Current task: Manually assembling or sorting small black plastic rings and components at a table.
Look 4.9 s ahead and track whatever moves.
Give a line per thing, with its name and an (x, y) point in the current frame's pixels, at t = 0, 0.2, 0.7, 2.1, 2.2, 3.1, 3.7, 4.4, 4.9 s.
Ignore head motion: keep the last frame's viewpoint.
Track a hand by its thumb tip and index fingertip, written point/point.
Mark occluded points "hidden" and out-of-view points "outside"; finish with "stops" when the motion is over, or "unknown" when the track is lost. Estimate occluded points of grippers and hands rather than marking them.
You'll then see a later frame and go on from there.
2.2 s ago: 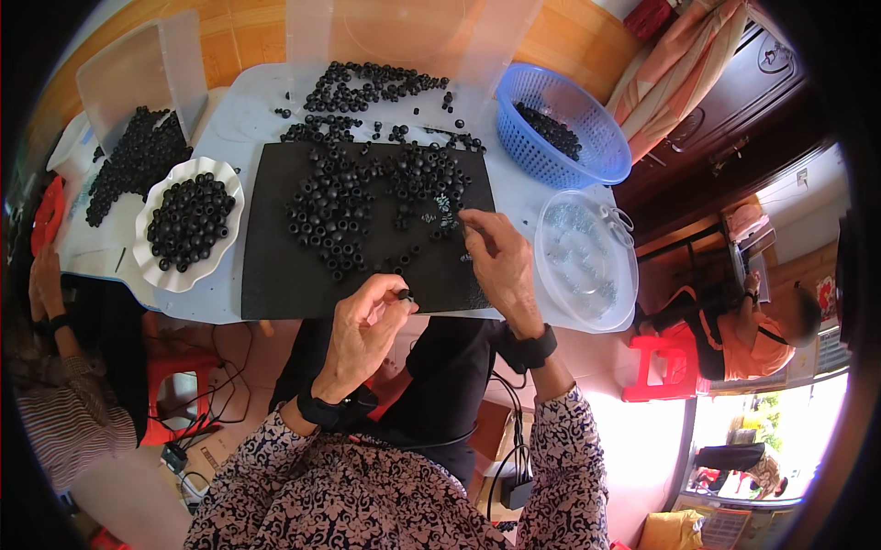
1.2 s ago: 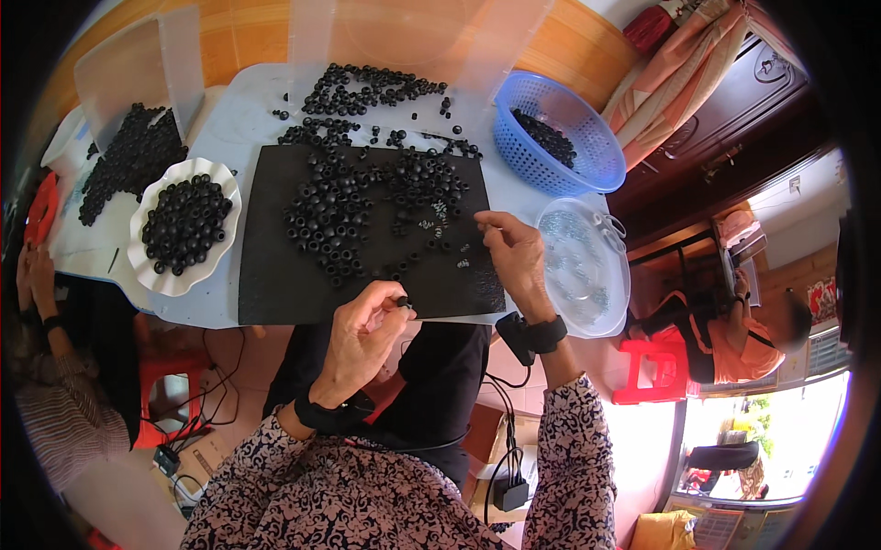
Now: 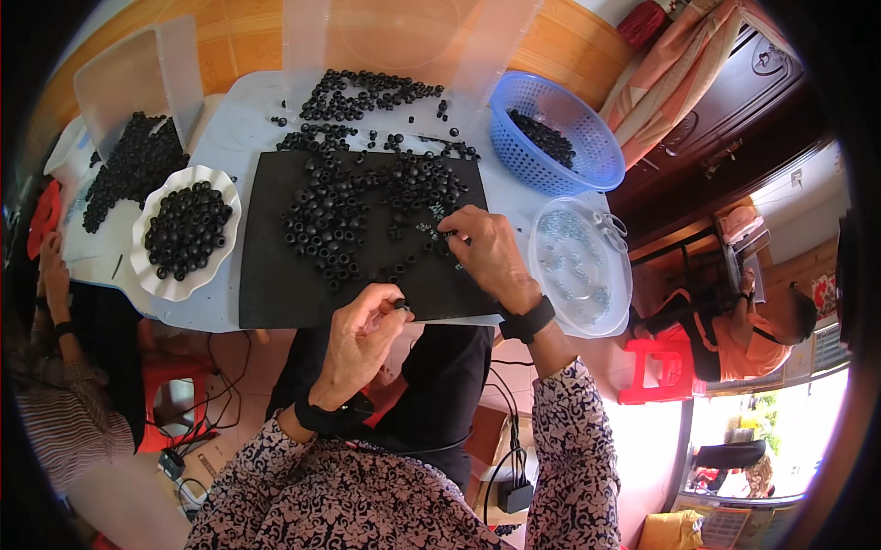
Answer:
black plastic bead assembly: (401, 304) (401, 303) (402, 303) (409, 335) (404, 331) (408, 307) stops
small black plastic ring: hidden hidden hidden (391, 271) (389, 265) (419, 303) hidden hidden hidden
left hand: (399, 315)/(402, 301) (400, 315)/(402, 300) (407, 313)/(406, 301) (406, 344)/(412, 331) (400, 340)/(406, 329) (405, 316)/(409, 309) (410, 314)/(414, 307) stops
right hand: (457, 238)/(447, 226) (457, 233)/(451, 222) (418, 306)/(409, 296) (414, 266)/(406, 251) (397, 268)/(391, 256) (428, 303)/(419, 290) (422, 304)/(412, 297) (417, 311)/(412, 289) (404, 318)/(412, 287)

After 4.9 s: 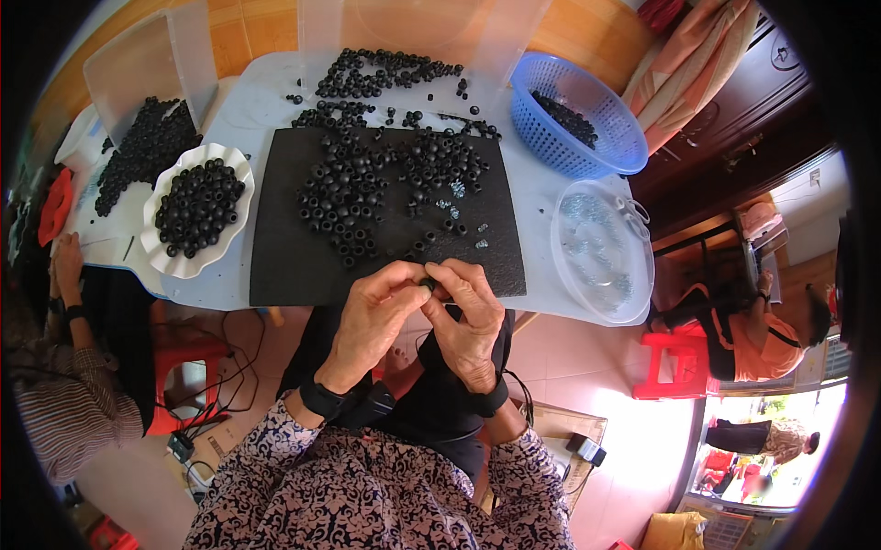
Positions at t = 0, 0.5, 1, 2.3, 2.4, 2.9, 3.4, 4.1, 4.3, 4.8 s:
black plastic bead assembly: (428, 282) (421, 279) (439, 276) (419, 256) (425, 256) (427, 257) (420, 257) (423, 262) (422, 269) (425, 271)
left hand: (421, 293)/(433, 282) (417, 283)/(432, 278) (415, 274)/(431, 288) (392, 291)/(403, 295) (397, 286)/(405, 285) (424, 263)/(431, 256) (416, 267)/(426, 258) (421, 270)/(429, 260) (419, 279)/(424, 266) (422, 281)/(427, 268)
right hand: (421, 298)/(430, 266) (415, 292)/(422, 264) (428, 284)/(436, 264) (416, 263)/(408, 240) (422, 264)/(416, 241) (443, 251)/(426, 237) (445, 244)/(433, 229) (483, 237)/(470, 228) (510, 226)/(506, 215) (489, 233)/(480, 222)

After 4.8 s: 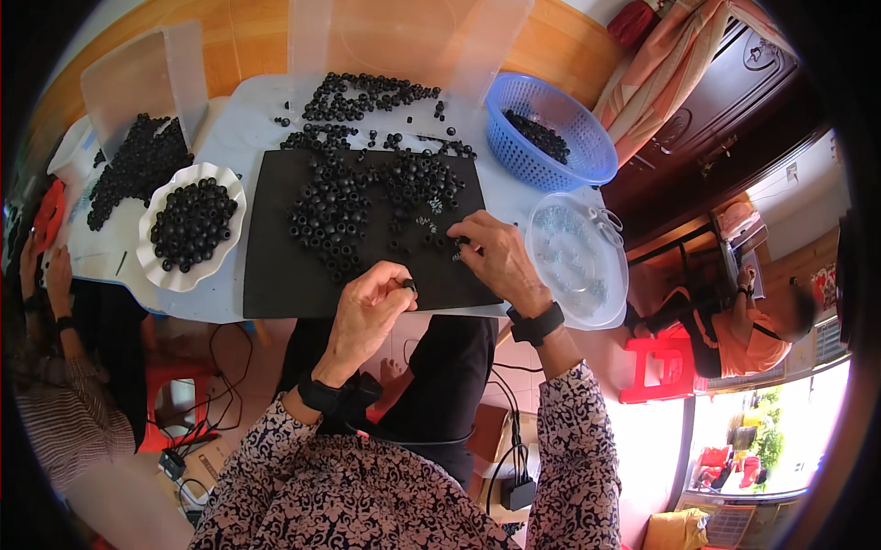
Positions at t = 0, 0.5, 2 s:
right hand: (468, 247)/(460, 238) (474, 249)/(467, 238) (420, 277)/(416, 271)

